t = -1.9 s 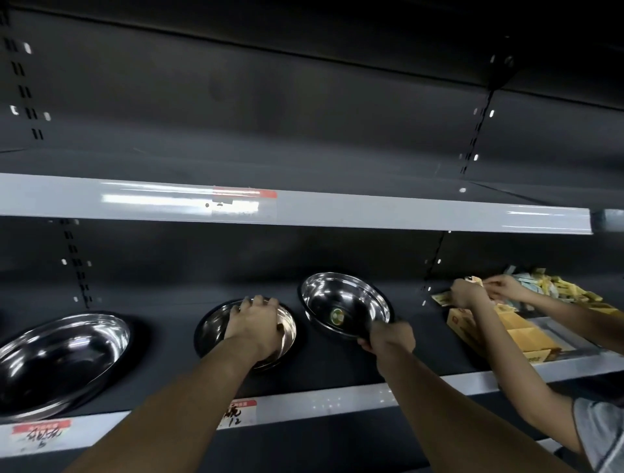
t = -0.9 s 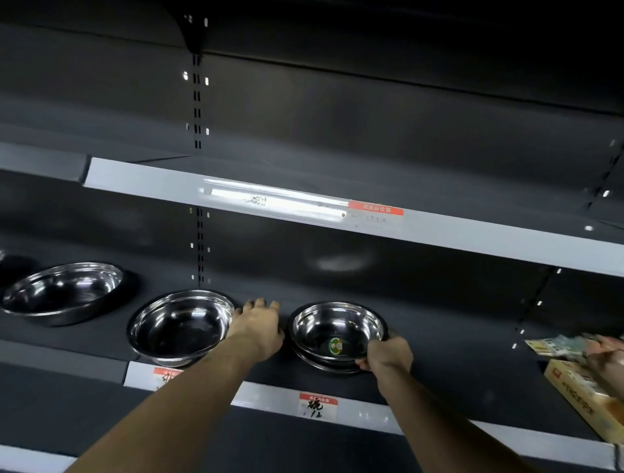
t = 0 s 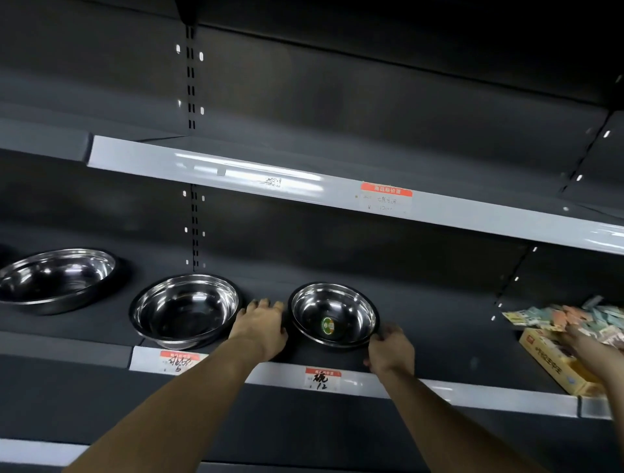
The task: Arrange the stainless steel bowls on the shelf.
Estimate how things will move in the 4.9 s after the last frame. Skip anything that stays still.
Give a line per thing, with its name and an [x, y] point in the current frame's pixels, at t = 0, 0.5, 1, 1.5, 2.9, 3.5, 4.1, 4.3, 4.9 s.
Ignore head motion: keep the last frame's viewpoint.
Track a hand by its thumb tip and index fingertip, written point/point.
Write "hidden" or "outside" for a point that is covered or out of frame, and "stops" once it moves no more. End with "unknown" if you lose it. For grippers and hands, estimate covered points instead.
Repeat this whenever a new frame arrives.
steel bowl with green sticker: [333, 314] [332, 314] [323, 312] [316, 315] [312, 324] stops
left hand: [283, 328]/[278, 305] [279, 334]/[276, 311] [273, 328]/[270, 306] [267, 333]/[264, 310] [225, 340]/[232, 310] [155, 331]/[161, 299] [113, 307]/[127, 286] [106, 305]/[124, 284] [81, 310]/[103, 283]
right hand: [378, 338]/[376, 330] [340, 326]/[362, 337] [343, 333]/[373, 322] [351, 325]/[356, 316] [344, 314]/[361, 315] [229, 317]/[261, 307] [211, 323]/[234, 315] [204, 325]/[220, 319] [181, 303]/[205, 311]

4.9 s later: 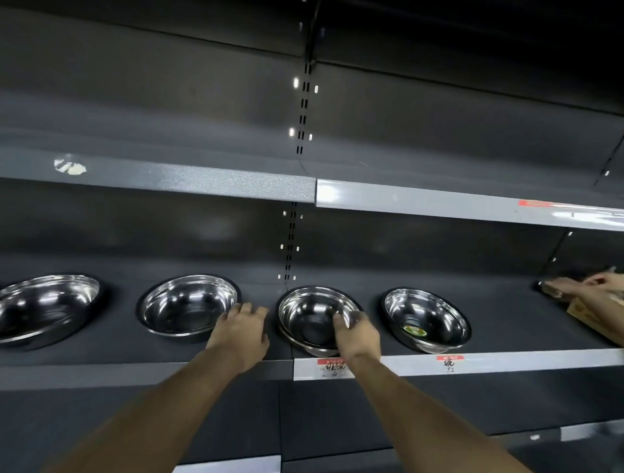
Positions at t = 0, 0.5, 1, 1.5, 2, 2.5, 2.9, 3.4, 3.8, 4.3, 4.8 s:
plain steel bowl: [188, 306] [188, 306] [191, 305] [193, 312] [202, 321] [211, 321] [207, 321] [197, 319] stops
plain steel bowl: [44, 309] [44, 309] [44, 309] [44, 309] [44, 309] [44, 309] [44, 309] [44, 309] [44, 309] [52, 309] [61, 319]
left hand: [265, 332]/[265, 306] [198, 338]/[195, 307] [143, 325]/[146, 299] [126, 324]/[138, 297] [131, 335]/[141, 309] [120, 336]/[130, 309] [111, 337]/[119, 310] [80, 340]/[88, 313] outside outside outside
right hand: [337, 315]/[349, 319] [254, 310]/[271, 308] [205, 315]/[227, 317] [214, 331]/[219, 326] [229, 338]/[233, 330] [238, 327]/[249, 335] [226, 334]/[240, 341] [176, 309]/[196, 314] [53, 312]/[112, 302] [39, 333]/[64, 319] [77, 339]/[82, 326]

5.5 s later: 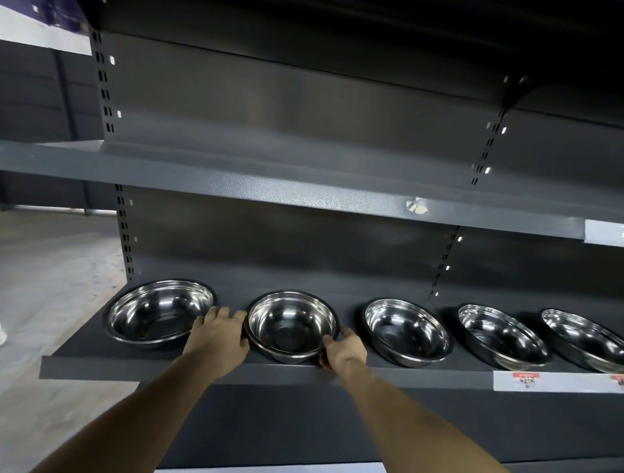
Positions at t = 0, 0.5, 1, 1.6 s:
left hand: [247, 335]/[243, 309] [197, 335]/[192, 305] [142, 340]/[138, 309] [139, 329]/[134, 304]
right hand: [324, 335]/[332, 332] [254, 308]/[268, 314] [188, 320]/[209, 322] [186, 328]/[199, 319]

